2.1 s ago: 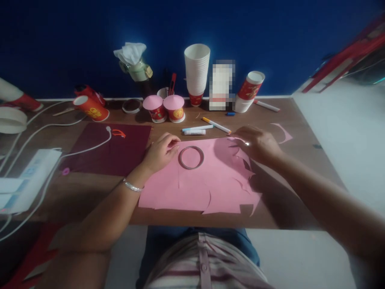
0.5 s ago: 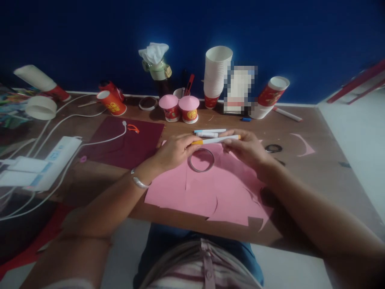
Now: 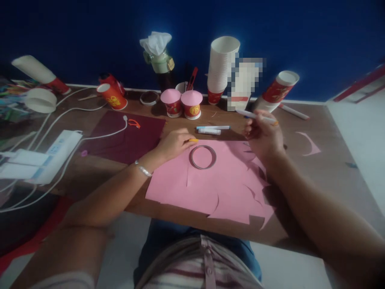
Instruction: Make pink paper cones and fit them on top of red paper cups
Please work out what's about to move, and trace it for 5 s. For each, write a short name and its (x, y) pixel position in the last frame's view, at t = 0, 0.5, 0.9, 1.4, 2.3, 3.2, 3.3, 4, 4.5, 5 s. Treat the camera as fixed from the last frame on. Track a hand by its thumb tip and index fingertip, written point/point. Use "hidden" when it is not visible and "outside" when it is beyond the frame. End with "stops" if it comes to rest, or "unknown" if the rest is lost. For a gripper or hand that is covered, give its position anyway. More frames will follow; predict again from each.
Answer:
white marker with yellow end: (257, 117) (238, 129) (238, 131) (239, 129) (238, 130) (239, 132) (239, 130) (188, 137) (186, 140) (204, 129)
yellow marker cap: (194, 140) (202, 137) stops
left hand: (195, 140)/(195, 141) (196, 147)/(198, 137) (205, 171)/(205, 144) (204, 170)/(204, 147) (204, 170)/(203, 144) (218, 201)/(216, 157) (217, 202)/(216, 158) (218, 203)/(217, 158) (217, 203)/(216, 157) (217, 198)/(216, 158)
right hand: (256, 113)/(252, 113) (232, 130)/(232, 127) (232, 131)/(229, 127) (233, 129)/(231, 127) (234, 130)/(233, 130) (231, 132)/(233, 131) (231, 130)/(232, 130) (177, 138)/(189, 141) (180, 141)/(187, 143) (194, 128)/(210, 136)

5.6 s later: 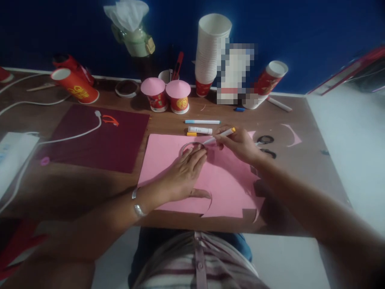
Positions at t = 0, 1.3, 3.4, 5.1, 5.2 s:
white marker with yellow end: (219, 136) (247, 180) (175, 181) (211, 188) (215, 186)
right hand: (211, 137)/(215, 140) (239, 186)/(230, 181) (177, 191)/(178, 192) (213, 187)/(206, 187) (216, 185)/(209, 185)

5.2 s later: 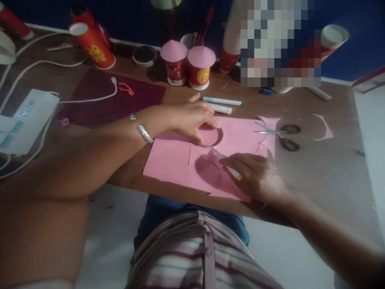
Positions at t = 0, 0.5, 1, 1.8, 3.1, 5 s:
white marker with yellow end: (228, 165) (286, 151) (254, 100) (243, 106) (231, 114) (236, 114)
thin tape ring: (209, 135) (209, 135) (206, 133) (206, 133) (208, 132) (184, 103)
left hand: (200, 147)/(214, 136) (203, 143)/(216, 133) (205, 143)/(220, 134) (203, 109)/(203, 111) (210, 129)/(211, 113) (204, 143)/(200, 125)
right hand: (230, 165)/(222, 164) (264, 153)/(264, 150) (249, 107)/(251, 101) (241, 114)/(238, 111) (224, 122)/(224, 119) (289, 134)/(285, 132)

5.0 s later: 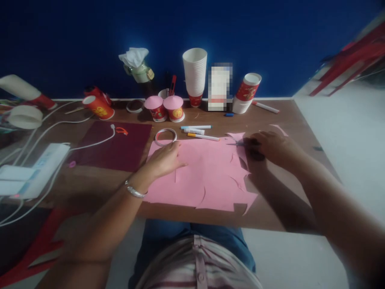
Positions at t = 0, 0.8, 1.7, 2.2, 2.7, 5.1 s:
black-handled scissors: (245, 143) (243, 131) (203, 144) (203, 144) (221, 137) (200, 141)
pink paper piece with curved cutouts: (208, 165) (208, 165) (208, 165) (203, 160) (202, 150) (188, 154)
left hand: (185, 163)/(180, 148) (185, 160)/(185, 140) (177, 162)/(171, 145) (181, 150)/(182, 158) (190, 140)/(186, 138) (181, 158)/(185, 152)
right hand: (255, 144)/(253, 142) (246, 132)/(239, 125) (203, 151)/(201, 139) (203, 152)/(200, 139) (216, 157)/(215, 141) (203, 148)/(199, 137)

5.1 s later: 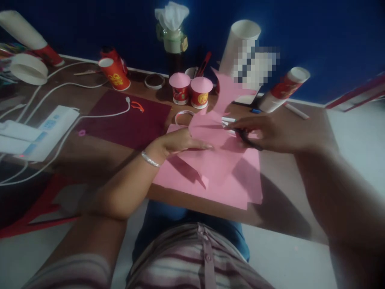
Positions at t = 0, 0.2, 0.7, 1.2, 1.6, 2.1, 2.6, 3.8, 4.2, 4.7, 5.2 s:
black-handled scissors: (239, 133) (255, 122) (236, 143) (235, 141) (234, 141) (233, 141) (233, 143) (231, 147) (230, 147) (228, 149) (227, 150)
pink paper piece with curved cutouts: (214, 144) (206, 123) (193, 108) (195, 115) (195, 111) (195, 110) (195, 111) (197, 115) (197, 116) (197, 118) (197, 119)
left hand: (213, 148)/(213, 142) (211, 124)/(207, 115) (207, 115)/(197, 93) (210, 121)/(201, 102) (210, 119)/(200, 99) (209, 118)/(202, 103) (210, 117)/(201, 104) (203, 119)/(198, 113) (202, 119)/(195, 119) (203, 119)/(194, 122) (201, 118)/(193, 119)
right hand: (237, 141)/(232, 129) (246, 131)/(238, 123) (237, 154)/(232, 159) (234, 155)/(235, 161) (233, 155)/(234, 160) (230, 156)/(232, 161) (228, 159)/(224, 157) (227, 161)/(220, 154) (226, 162)/(219, 154) (226, 165)/(218, 155) (225, 166)/(217, 155)

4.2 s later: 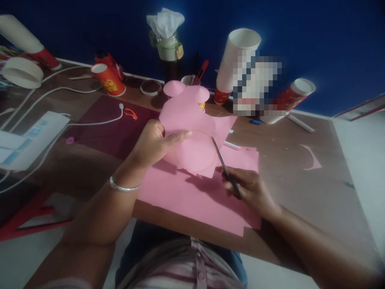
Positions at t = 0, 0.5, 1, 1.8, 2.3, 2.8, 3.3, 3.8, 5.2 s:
pink paper piece with curved cutouts: (189, 128) (189, 131) (190, 132) (194, 142) (196, 145) (197, 146) (197, 145) (196, 145) (198, 137)
left hand: (193, 136)/(186, 134) (193, 136)/(184, 137) (191, 135)/(184, 133) (197, 145)/(179, 148) (200, 145)/(189, 148) (204, 147)/(190, 151) (202, 147)/(185, 152) (200, 149)/(187, 145) (158, 99)/(194, 118)
right hand: (219, 184)/(212, 172) (218, 187)/(211, 173) (217, 188)/(210, 173) (216, 188)/(209, 173) (217, 188)/(211, 172) (216, 186)/(214, 182) (217, 187)/(211, 180) (217, 187)/(208, 176) (221, 181)/(213, 177)

